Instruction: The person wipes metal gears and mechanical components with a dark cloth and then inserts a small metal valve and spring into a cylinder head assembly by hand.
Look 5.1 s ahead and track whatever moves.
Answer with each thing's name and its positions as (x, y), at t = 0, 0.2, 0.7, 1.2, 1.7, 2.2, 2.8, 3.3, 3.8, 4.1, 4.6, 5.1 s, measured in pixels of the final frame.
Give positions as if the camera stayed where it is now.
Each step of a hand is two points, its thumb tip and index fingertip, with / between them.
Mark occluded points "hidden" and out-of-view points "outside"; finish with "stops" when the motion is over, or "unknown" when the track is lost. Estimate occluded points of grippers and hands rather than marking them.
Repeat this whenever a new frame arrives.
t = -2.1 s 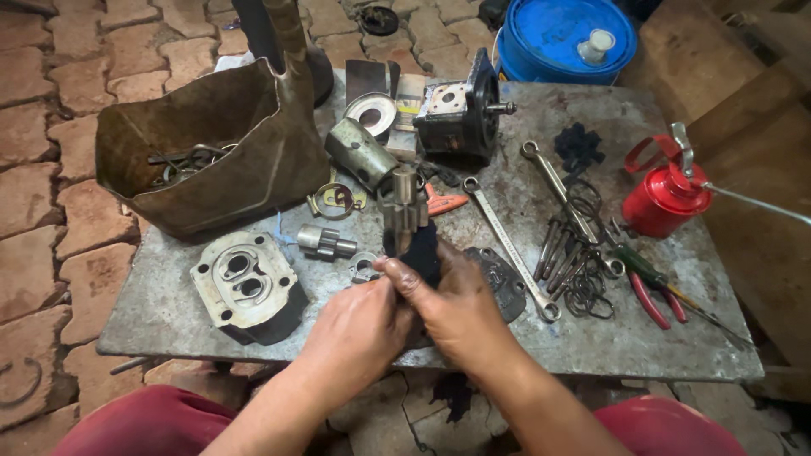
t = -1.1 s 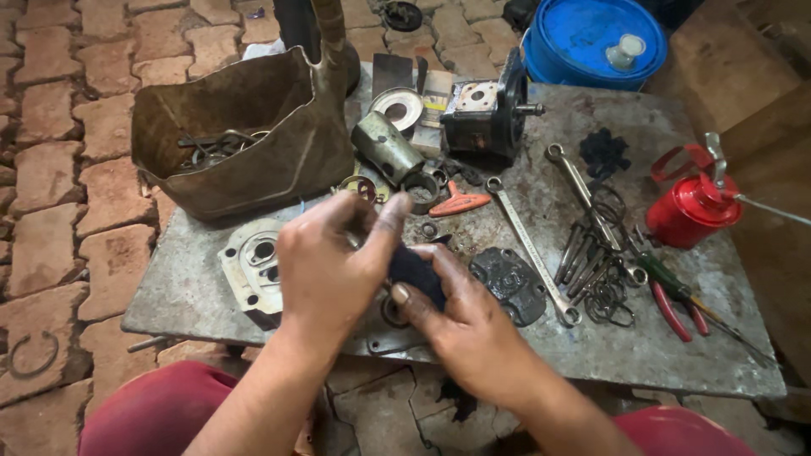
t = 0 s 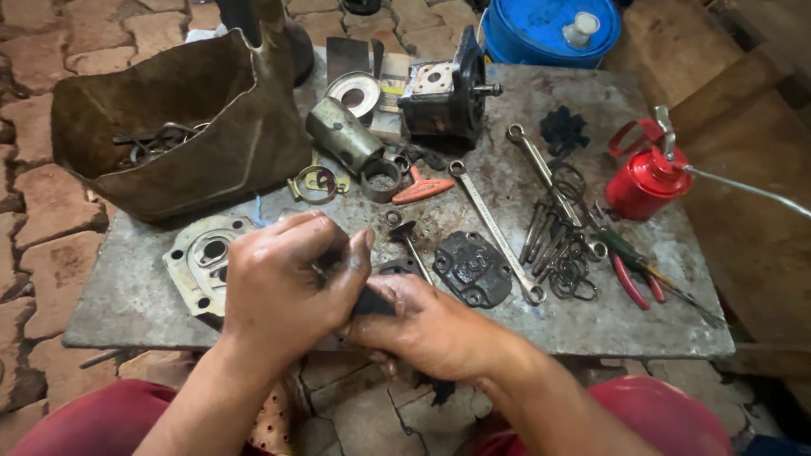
long steel gear shaft: (340, 272) (341, 272) (308, 262) (349, 273) (310, 268) (272, 278) (398, 311) (452, 292) (461, 286) (468, 265) (462, 289) (457, 288)
dark wiping cloth: (373, 301) (376, 300) (485, 265) (444, 228) (479, 215) (481, 223) (486, 228) stops
metal housing with two bores: (209, 263) (209, 263) (209, 263) (209, 263) (209, 263) (209, 263) (209, 263) (242, 274) (245, 273) (361, 289) (327, 261) (309, 282)
left hand: (366, 238)/(337, 260) (360, 226)/(336, 247) (279, 181)/(281, 220) (336, 198)/(321, 234) (286, 194)/(265, 237) (236, 197)/(223, 242) (404, 289)/(368, 251) (287, 330)/(238, 211) (174, 254)/(233, 237) (261, 257)/(331, 240) (361, 289)/(293, 209) (348, 308)/(273, 232)
right hand: (348, 336)/(339, 333) (352, 335)/(353, 308) (456, 274)/(470, 269) (416, 236)/(416, 222) (473, 234)/(481, 203) (479, 215)/(497, 181) (402, 332)/(386, 306) (443, 318)/(451, 308) (446, 305)/(440, 292) (445, 286)/(439, 288) (469, 310)/(480, 282) (463, 308)/(480, 278)

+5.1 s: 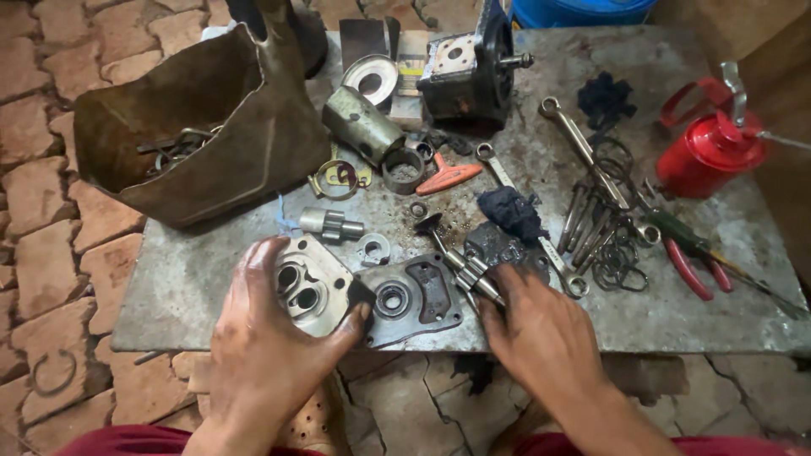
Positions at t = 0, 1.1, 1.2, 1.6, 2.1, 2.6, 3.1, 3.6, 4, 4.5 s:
long steel gear shaft: (479, 281) (486, 296) stops
dark wiping cloth: (512, 213) (512, 213) (512, 213) (512, 213) (512, 213) (512, 213) (506, 214) (400, 211) (371, 224) (371, 237)
metal housing with two bores: (314, 289) (280, 282) (287, 280) (287, 282) (270, 291) stops
black rubber seal ring: hidden hidden hidden hidden (579, 237) (448, 236) (394, 236) (382, 248) hidden hidden
left hand: (360, 311)/(276, 237) (334, 309)/(246, 226) (336, 314)/(250, 226) (334, 320)/(250, 238) (307, 275)/(235, 219) (432, 256)/(442, 254) (383, 255)/(399, 258) (383, 254)/(397, 248) (349, 258)/(357, 245) (332, 257)/(336, 241)
right hand: (486, 303)/(505, 270) (577, 249)/(594, 234) (635, 232)/(653, 218) (598, 265)/(616, 248) (607, 237)/(610, 235) (502, 232)/(494, 236) (518, 218)/(525, 206) (413, 245)/(413, 226) (378, 245)/(362, 191) (381, 239)/(370, 212)

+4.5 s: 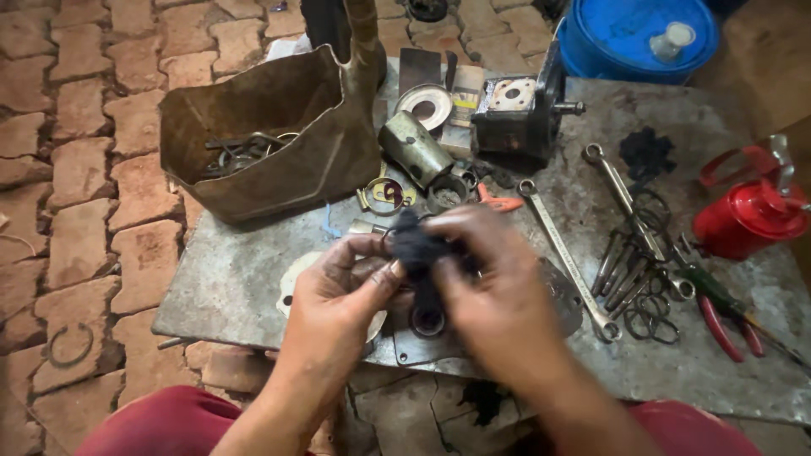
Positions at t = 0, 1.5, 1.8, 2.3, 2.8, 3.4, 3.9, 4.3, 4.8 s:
dark wiping cloth: (421, 251) (485, 260) (485, 264) (480, 274) (481, 278) (469, 292) (362, 375) (364, 371) (392, 365)
left hand: (387, 265)/(391, 251) (320, 334)/(318, 310) (344, 336)/(330, 302) (350, 319)/(339, 302) (336, 311)/(309, 279) (346, 314)/(323, 275) (338, 325)/(320, 273) (337, 321)/(318, 274) (340, 321)/(315, 279)
right hand: (441, 254)/(437, 229) (493, 250)/(481, 217) (493, 256)/(482, 224) (485, 260)/(483, 231) (494, 267)/(483, 238) (470, 284)/(466, 260) (378, 380)/(340, 309) (377, 377)/(351, 314) (401, 373)/(388, 328)

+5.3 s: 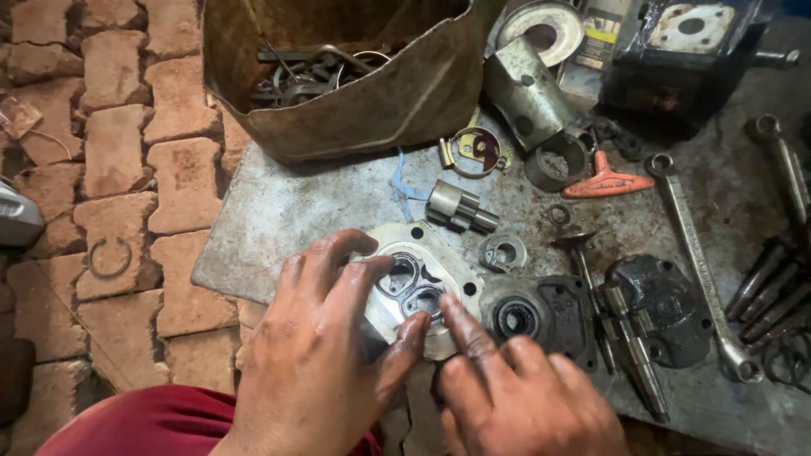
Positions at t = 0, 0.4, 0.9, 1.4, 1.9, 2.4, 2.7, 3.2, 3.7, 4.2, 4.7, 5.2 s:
dark wiping cloth: (440, 384) hidden hidden hidden (493, 278) (611, 253) (611, 253) (611, 253) (611, 253) (583, 254) (588, 317) (554, 304)
black rubber seal ring: (412, 288) (406, 287) (409, 282) (408, 286) (401, 277) (393, 267) stops
black rubber seal ring: hidden hidden hidden hidden hidden hidden (799, 365) (798, 361) (533, 299) (508, 280) (513, 298) hidden
left hand: (418, 318)/(384, 262) (413, 328)/(383, 264) (407, 321)/(375, 275) (345, 295)/(350, 266) (386, 284)/(361, 218) (414, 281)/(380, 214) (426, 282)/(398, 213) (477, 295)/(468, 247) (513, 331)/(515, 319) (478, 303)/(473, 283) (495, 316)/(493, 300) (465, 285)/(490, 298)
right hand: (454, 403)/(465, 377) (443, 397)/(439, 345) (429, 420)/(436, 371) (413, 411)/(408, 366) (542, 294)/(548, 279) (734, 292)/(749, 256) outside outside (553, 318)/(549, 297) (617, 297)/(634, 262) (572, 355)/(617, 326) (550, 364)/(591, 312)

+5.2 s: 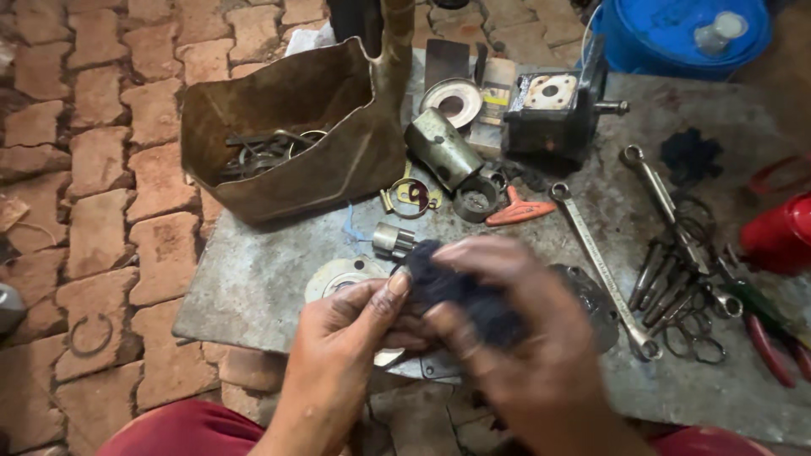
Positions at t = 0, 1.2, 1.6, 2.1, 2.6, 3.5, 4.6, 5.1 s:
dark wiping cloth: (463, 291) (451, 330) (434, 345) (509, 321) (487, 331) (442, 369) (443, 379) (429, 374)
black rubber seal ring: hidden (390, 292) (384, 301) (372, 310) stops
left hand: (396, 286)/(421, 297) (360, 297)/(354, 303) (373, 292)/(368, 267) (374, 335)/(373, 301) (370, 330)/(365, 301) (366, 330)/(357, 302) (347, 321)/(350, 298) (354, 330)/(360, 300)
right hand: (443, 321)/(455, 276) (407, 311)/(407, 309) (393, 323)/(396, 291) (456, 300)/(461, 274) (439, 316)/(441, 288) (415, 354)/(396, 311) (417, 355)/(394, 308) (406, 359)/(382, 293)

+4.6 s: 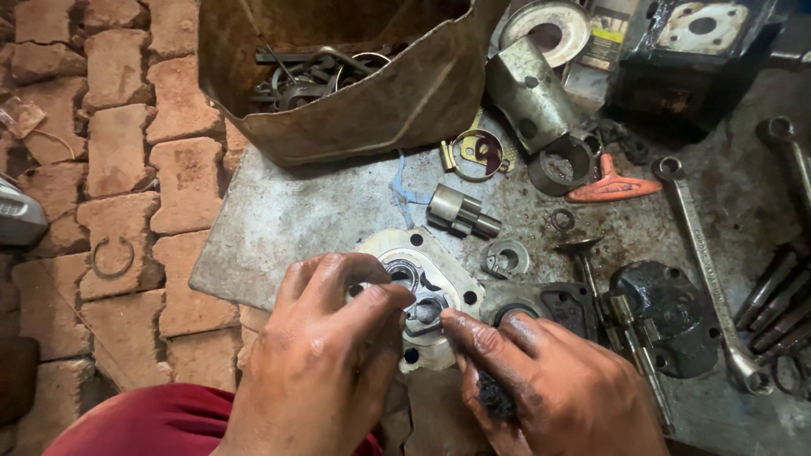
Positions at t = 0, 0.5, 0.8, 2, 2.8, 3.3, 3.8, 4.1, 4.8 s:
dark wiping cloth: (494, 393) (478, 384) (474, 386) (477, 379) (496, 405) (466, 433) (468, 423) (469, 416) (472, 400)
left hand: (394, 325)/(401, 298) (402, 337)/(413, 302) (397, 327)/(383, 290) (401, 312)/(379, 240) (408, 314)/(385, 239) (404, 311)/(387, 237) (404, 321)/(390, 240) (411, 321)/(392, 238) (404, 315)/(391, 240)
right hand: (474, 373)/(452, 312) (459, 375)/(439, 291) (460, 377)/(440, 291) (458, 376)/(442, 297) (462, 375)/(447, 306) (442, 402)/(424, 329) (459, 395)/(428, 331) (474, 396)/(437, 336) (429, 388)/(428, 314)

